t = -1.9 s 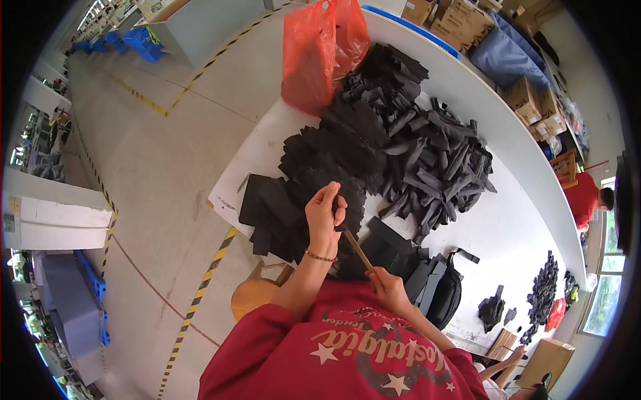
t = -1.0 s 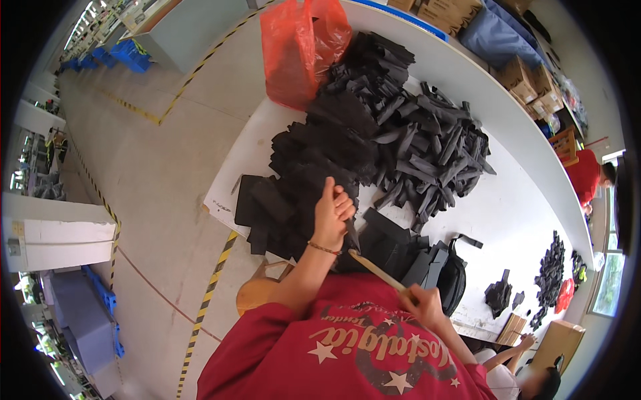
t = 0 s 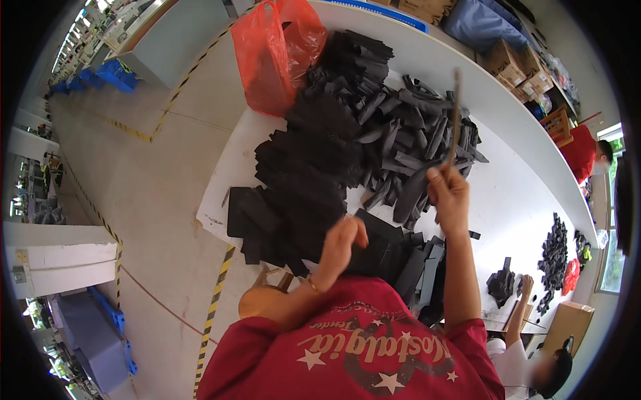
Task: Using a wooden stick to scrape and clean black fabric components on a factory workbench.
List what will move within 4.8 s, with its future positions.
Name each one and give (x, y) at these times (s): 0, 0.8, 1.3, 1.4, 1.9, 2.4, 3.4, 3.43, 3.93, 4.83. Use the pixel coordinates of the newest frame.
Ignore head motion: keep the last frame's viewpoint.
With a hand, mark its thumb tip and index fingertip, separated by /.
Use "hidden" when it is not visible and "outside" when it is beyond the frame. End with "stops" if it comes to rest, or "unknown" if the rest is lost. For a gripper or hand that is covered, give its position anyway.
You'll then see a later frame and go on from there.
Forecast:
wooden stick: (456, 130) (407, 144) (370, 164) (368, 172) (360, 186) (362, 189) (328, 210) (324, 213) (334, 239) (347, 235)
black fabric sleeve: (411, 194) (387, 198) hidden hidden hidden hidden hidden hidden hidden hidden
stack of black fabric pieces: (260, 212) (260, 212) (260, 217) (259, 217) (250, 220) (299, 193) stops
black fabric sleeve: hidden hidden hidden hidden hidden (256, 251) (259, 252) (255, 250) (275, 197) (339, 226)
left hand: (354, 222)/(363, 234) (336, 179)/(341, 177) (270, 219)/(245, 224) (272, 217)/(246, 222) (266, 227)/(238, 227) (317, 202)/(278, 188) (271, 255)/(273, 254) (267, 254)/(269, 251) (285, 205)/(286, 204) (329, 202)/(339, 199)
right hand: (430, 171)/(433, 182) (400, 186)/(398, 187) (374, 196)/(371, 198) (373, 203)/(372, 203) (367, 219)/(365, 219) (366, 222)/(365, 220) (345, 239)/(343, 235) (345, 242)/(342, 238) (362, 263)/(356, 257) (354, 254)/(354, 246)

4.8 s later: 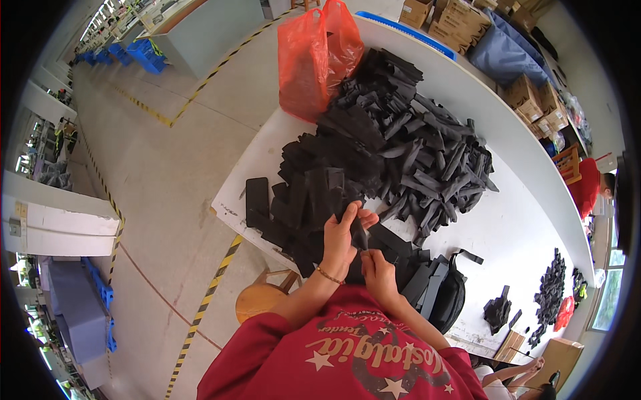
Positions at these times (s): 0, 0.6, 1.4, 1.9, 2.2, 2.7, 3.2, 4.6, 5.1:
wooden stick: (362, 240) (372, 256) (397, 192) (513, 156) (423, 165) (332, 243) (336, 242) (361, 248) (390, 282)
black fabric sleeve: (358, 228) (362, 223) (374, 226) (456, 157) (430, 150) stops
black fabric sleeve: hidden hidden hidden (272, 232) (269, 225) (256, 217) (290, 208) (340, 212) (348, 237)
left hand: (351, 204)/(360, 203) (347, 198)/(362, 202) (367, 196)/(370, 193) (336, 247)/(339, 258) (267, 230)/(267, 238) (257, 219)/(252, 222) (293, 203)/(278, 203) (300, 184)/(318, 174) (318, 187)/(331, 193)
right hand: (366, 259)/(367, 252) (378, 277)/(379, 279) (391, 226)/(392, 226) (487, 157)/(484, 160) (420, 199)/(421, 193) (362, 261)/(358, 249) (360, 261)/(355, 248) (378, 278)/(374, 278) (405, 302)/(412, 304)

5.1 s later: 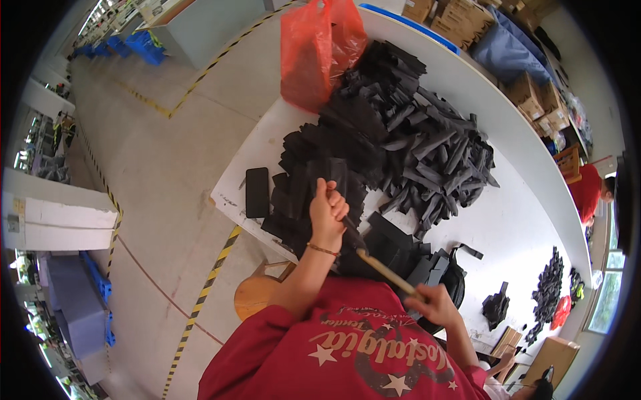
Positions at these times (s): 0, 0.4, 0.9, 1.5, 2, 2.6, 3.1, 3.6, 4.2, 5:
wooden stick: (392, 276) (426, 188) (508, 164) (374, 192) (363, 199) (357, 211) (371, 260) (413, 189) (508, 141) (363, 235)
black fabric sleeve: (350, 229) (391, 221) (459, 170) hidden hidden hidden hidden hidden hidden hidden
black fabric sleeve: hidden hidden hidden (318, 173) (349, 192) (356, 211) (343, 212) (384, 221) (467, 140) hidden
left hand: (320, 178)/(332, 184) (371, 196)/(372, 199) (372, 247)/(371, 260) (301, 175)/(301, 170) (360, 207)/(366, 196) (348, 191)/(356, 191) (322, 165)/(335, 174) (384, 200)/(384, 185) (349, 215)/(342, 220) (318, 190)/(314, 194)
right hand: (406, 297)/(413, 298) (394, 224)/(401, 230) (481, 162)/(477, 171) (406, 214)/(403, 204) (378, 215)/(377, 203) (367, 237)/(368, 233) (390, 289)/(393, 286) (399, 220)/(400, 219) (494, 154)/(487, 156) (388, 258)/(388, 251)

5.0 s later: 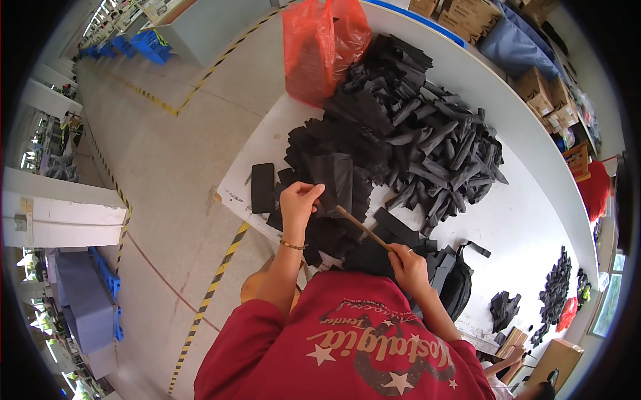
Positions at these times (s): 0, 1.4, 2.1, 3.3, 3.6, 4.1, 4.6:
wooden stick: (368, 231) (378, 252) (376, 232) (434, 147) (388, 173) (377, 184) (343, 193)
black fabric sleeve: (325, 195) (353, 217) (352, 261) hidden hidden hidden hidden
black fabric sleeve: hidden hidden hidden hidden (332, 179) (364, 176) (339, 193)
left hand: (322, 185)/(318, 189) (343, 185)/(349, 188) (307, 246)/(321, 241) (315, 176)/(308, 177) (323, 172)/(319, 171) (367, 187)/(367, 180) (332, 174)/(339, 171)
right hand: (392, 254)/(392, 247) (389, 277)/(389, 277) (368, 260)/(370, 254) (448, 170)/(443, 170) (421, 188)/(418, 180) (399, 200)/(393, 186) (355, 222)/(356, 214)

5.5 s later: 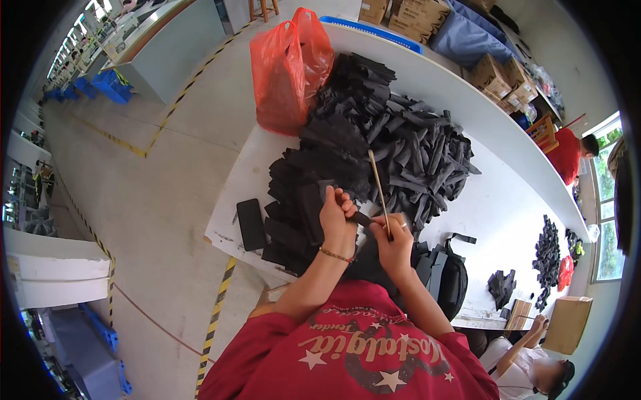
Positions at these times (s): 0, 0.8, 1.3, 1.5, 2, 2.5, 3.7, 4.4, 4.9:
wooden stick: (381, 195) (493, 125) (372, 191) (377, 199) (338, 220) (349, 249) (415, 180) (480, 122) (363, 193)
black fabric sleeve: (357, 216) (449, 138) hidden hidden hidden hidden hidden hidden hidden
black fabric sleeve: hidden hidden (328, 201) (331, 202) (333, 218) (328, 224) (391, 226) (439, 143) hidden
left hand: (325, 185)/(336, 191) (341, 235)/(342, 244) (319, 202)/(315, 199) (324, 205)/(320, 200) (325, 204)/(318, 191) (312, 192)/(318, 196) (394, 233)/(391, 242) (299, 209)/(298, 212) (304, 199)/(300, 198)
right hand: (375, 230)/(380, 221) (477, 137)/(468, 139) (413, 198)/(407, 187) (421, 206)/(411, 196) (369, 239)/(362, 227) (363, 267)/(362, 267) (402, 213)/(405, 217) (466, 134)/(461, 134) (403, 201)/(396, 192)

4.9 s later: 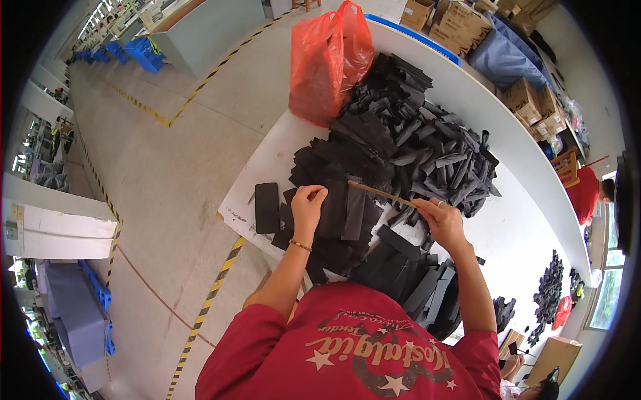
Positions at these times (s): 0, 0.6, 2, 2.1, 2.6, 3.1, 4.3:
wooden stick: (386, 195) (371, 208) (400, 206) (391, 206) (484, 167) hidden (352, 215)
black fabric sleeve: (337, 203) (362, 202) (383, 236) (396, 232) (426, 217) (474, 142) hidden
black fabric sleeve: hidden hidden hidden hidden hidden (337, 205) (351, 215)
left hand: (325, 191)/(322, 189) (370, 207)/(360, 199) (386, 204)/(385, 196) (406, 232)/(407, 216) (414, 239)/(415, 248) (329, 193)/(322, 192) (343, 193)/(350, 195)
right hand: (423, 209)/(419, 199) (390, 226)/(384, 212) (398, 234)/(398, 232) (403, 234)/(402, 231) (450, 188)/(445, 193) (482, 167)/(476, 167) (369, 241)/(369, 235)

